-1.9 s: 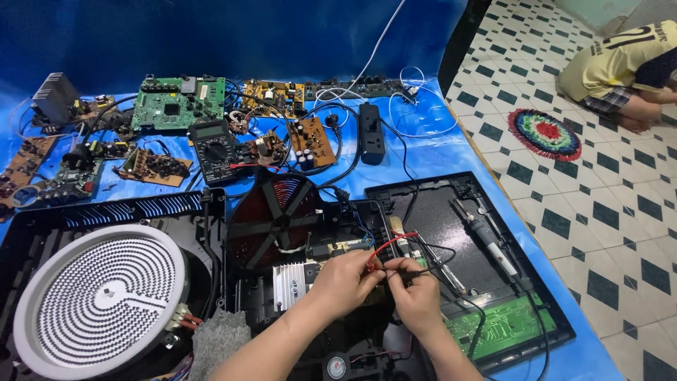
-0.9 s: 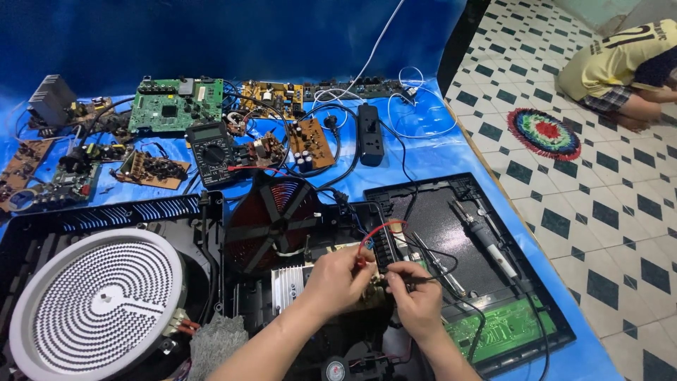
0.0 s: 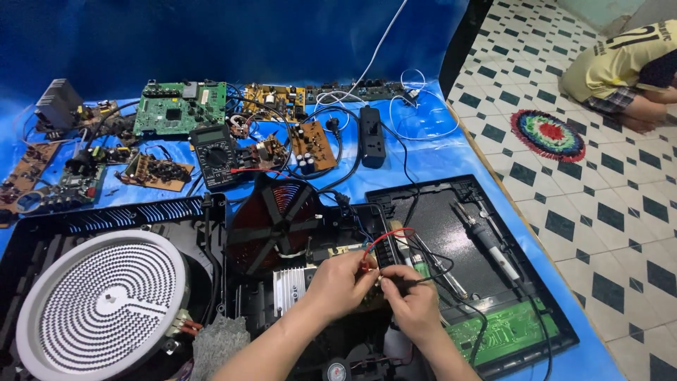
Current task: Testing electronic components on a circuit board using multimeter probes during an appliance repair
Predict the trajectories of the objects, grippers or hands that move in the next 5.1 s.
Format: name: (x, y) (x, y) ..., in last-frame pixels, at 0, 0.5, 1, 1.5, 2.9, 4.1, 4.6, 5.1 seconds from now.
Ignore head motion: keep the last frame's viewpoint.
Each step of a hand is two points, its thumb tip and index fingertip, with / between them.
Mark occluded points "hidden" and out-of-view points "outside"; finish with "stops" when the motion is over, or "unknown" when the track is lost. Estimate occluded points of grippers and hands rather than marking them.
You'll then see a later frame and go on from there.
black multimeter probe: (407, 284) (405, 285) (406, 288) (405, 287) (402, 296) (399, 299) stops
left hand: (374, 272)/(371, 272) (373, 269)/(370, 269) (378, 274)/(371, 274) (376, 276)/(374, 275) (371, 273)/(362, 278) (373, 277)/(356, 283) stops
right hand: (385, 280)/(383, 274) (383, 284)/(384, 269) (382, 286)/(383, 276) (382, 287)/(383, 276) (378, 294)/(376, 287) (376, 297)/(374, 291) (371, 301)/(370, 292) (370, 302)/(370, 296)

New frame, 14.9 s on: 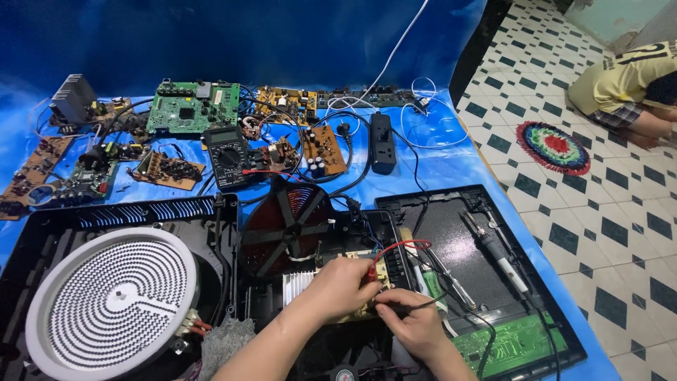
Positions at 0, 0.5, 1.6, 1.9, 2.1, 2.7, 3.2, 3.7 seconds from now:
black multimeter probe: (402, 308) (402, 310) (406, 307) (405, 308) (405, 308) (421, 294) stops
left hand: (376, 284)/(363, 288) (379, 287)/(362, 291) (379, 284)/(365, 290) (381, 286)/(365, 291) (381, 286)/(366, 292) (389, 288)/(382, 292) stops
right hand: (379, 306)/(378, 300) (379, 307)/(377, 302) (383, 302)/(381, 297) (382, 304)/(380, 298) (383, 304)/(380, 298) (406, 286)/(399, 284) stops

